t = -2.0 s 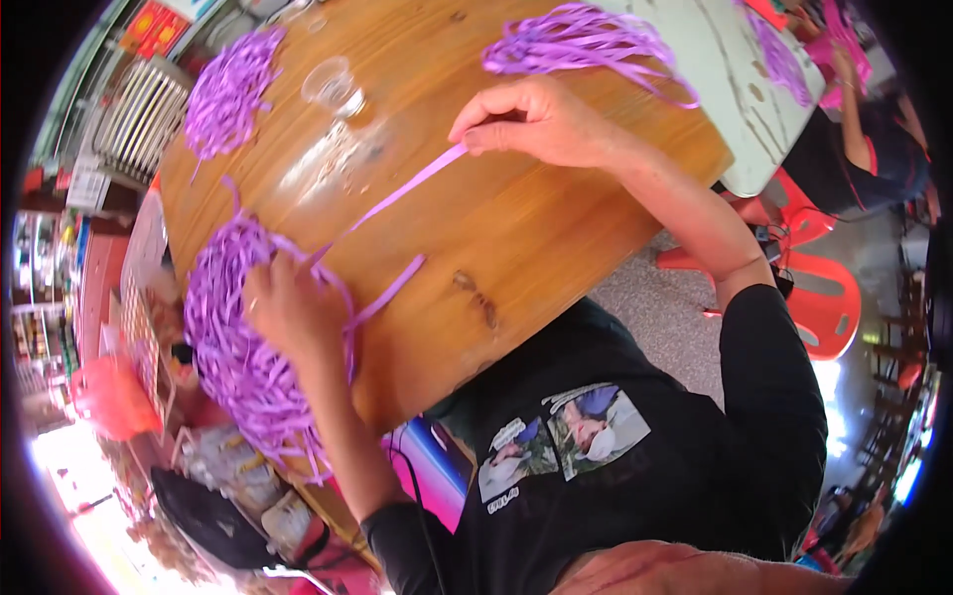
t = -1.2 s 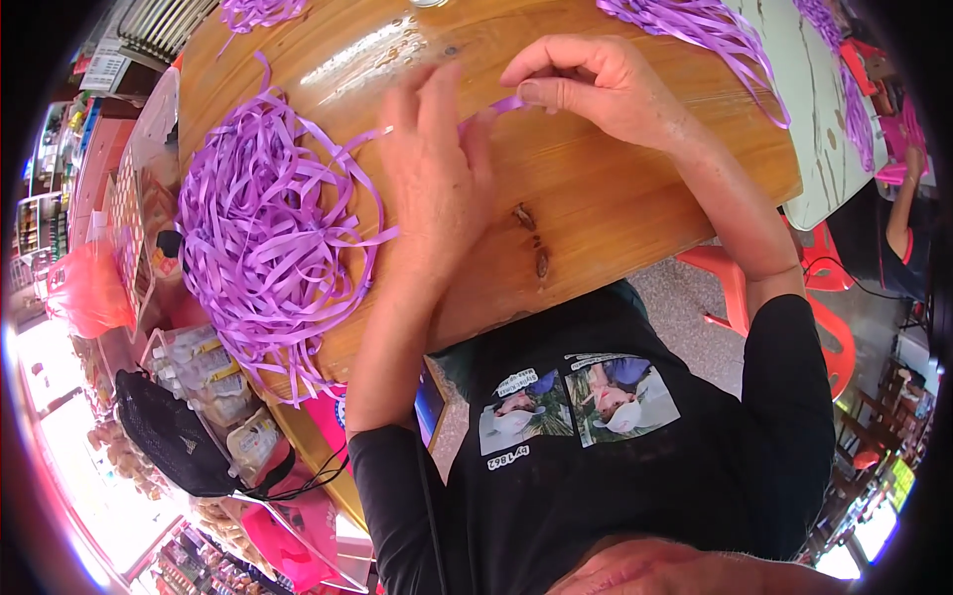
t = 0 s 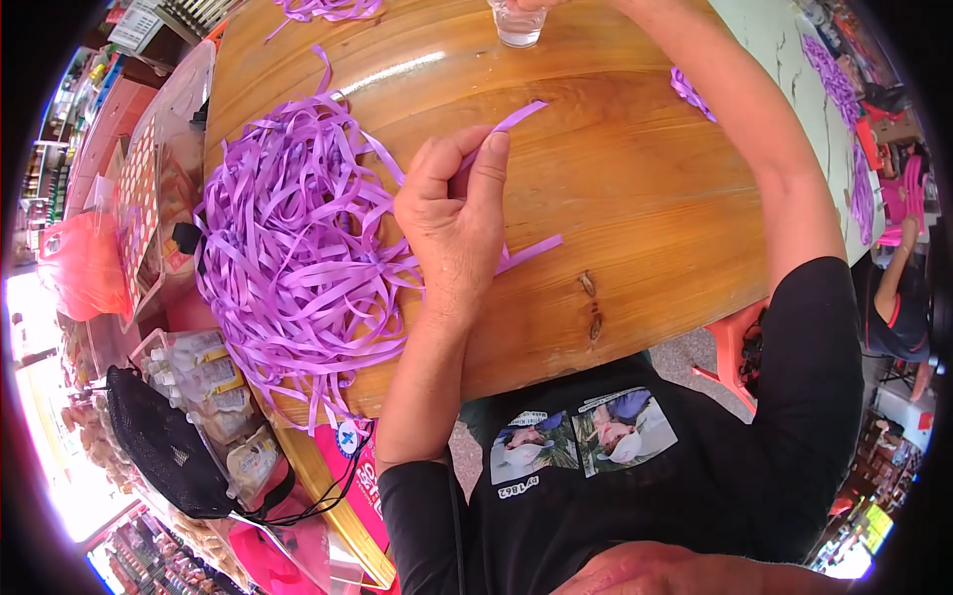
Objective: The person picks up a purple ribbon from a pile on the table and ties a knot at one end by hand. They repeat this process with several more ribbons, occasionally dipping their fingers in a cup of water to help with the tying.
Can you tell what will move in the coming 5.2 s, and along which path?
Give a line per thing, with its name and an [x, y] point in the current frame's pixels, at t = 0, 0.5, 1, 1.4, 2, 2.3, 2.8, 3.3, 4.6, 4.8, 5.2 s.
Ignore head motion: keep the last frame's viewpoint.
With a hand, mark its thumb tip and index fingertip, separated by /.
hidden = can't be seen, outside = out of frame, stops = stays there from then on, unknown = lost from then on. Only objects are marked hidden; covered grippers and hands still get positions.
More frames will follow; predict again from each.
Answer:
purple ribbon: [491, 131] [522, 135] [522, 141] [520, 133] [537, 148] [554, 152] [532, 158] [546, 157] [541, 148] [545, 148] [554, 153]
left hand: [496, 140]/[493, 138] [517, 148]/[510, 141] [503, 145]/[502, 139] [521, 149]/[520, 140] [529, 159]/[527, 148] [546, 167]/[546, 154] [528, 164]/[538, 158] [545, 161]/[542, 159] [542, 159]/[539, 149] [540, 153]/[534, 139] [546, 169]/[548, 153]
right hand: [512, 21]/[525, 21] [558, 129]/[528, 105] [577, 145]/[573, 141] [548, 151]/[526, 136] [569, 159]/[552, 136] [582, 154]/[562, 136] [570, 143]/[554, 145] [575, 149]/[561, 142] [579, 153]/[577, 145] [573, 147]/[570, 148] [574, 143]/[566, 151]

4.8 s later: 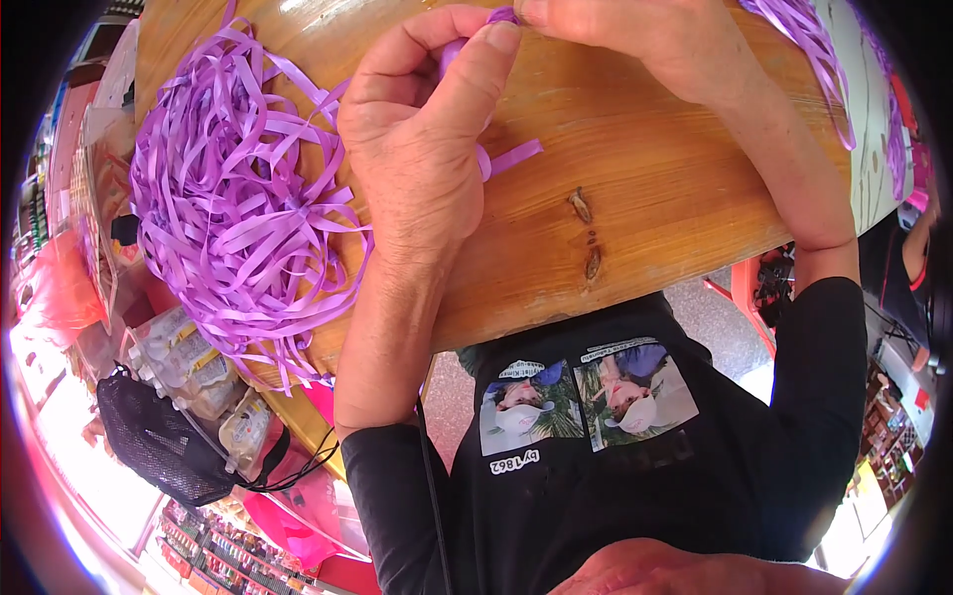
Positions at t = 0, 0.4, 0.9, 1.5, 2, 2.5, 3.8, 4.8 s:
purple ribbon: [499, 18] [511, 22] [495, 20] [476, 12] [495, 18] [519, 17] [474, 19] [473, 166]
left hand: [492, 26]/[483, 9] [498, 46]/[499, 22] [460, 30]/[489, 33] [454, 26]/[470, 19] [473, 34]/[497, 26] [500, 37]/[495, 19] [433, 35]/[442, 25] unknown
right hand: [544, 10]/[541, 14] [546, 5]/[534, 19] [535, 5]/[524, 17] [562, 20]/outside [564, 29]/[561, 5] outside outside [523, 181]/[433, 147]

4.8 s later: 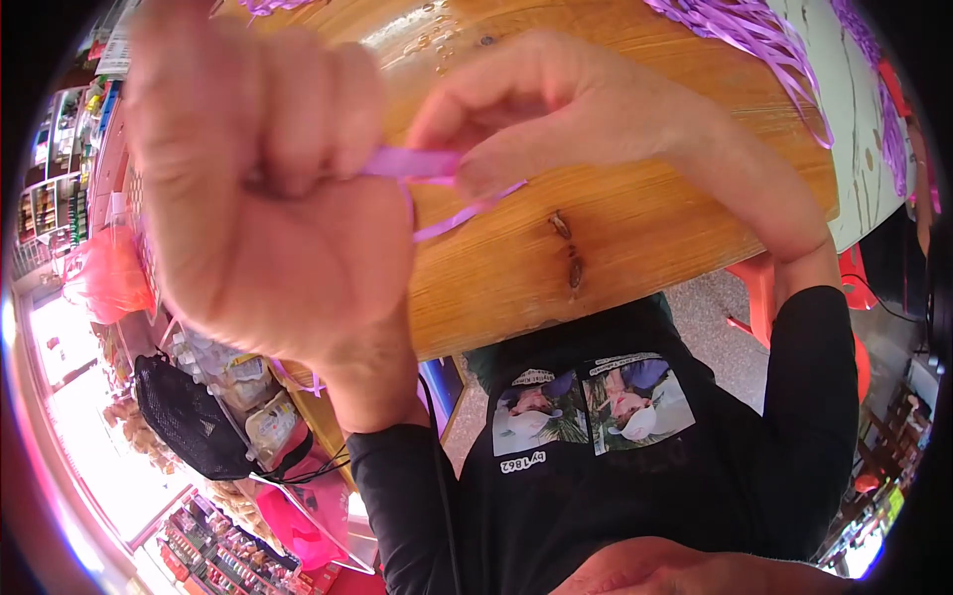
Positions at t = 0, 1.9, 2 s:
purple ribbon: [410, 165] [448, 147] [443, 148]
left hand: [143, 81]/[190, 58] [404, 185]/[395, 172] [394, 188]/[384, 170]
right hand: [470, 188]/[423, 174] [599, 115]/[584, 96] [598, 112]/[582, 93]

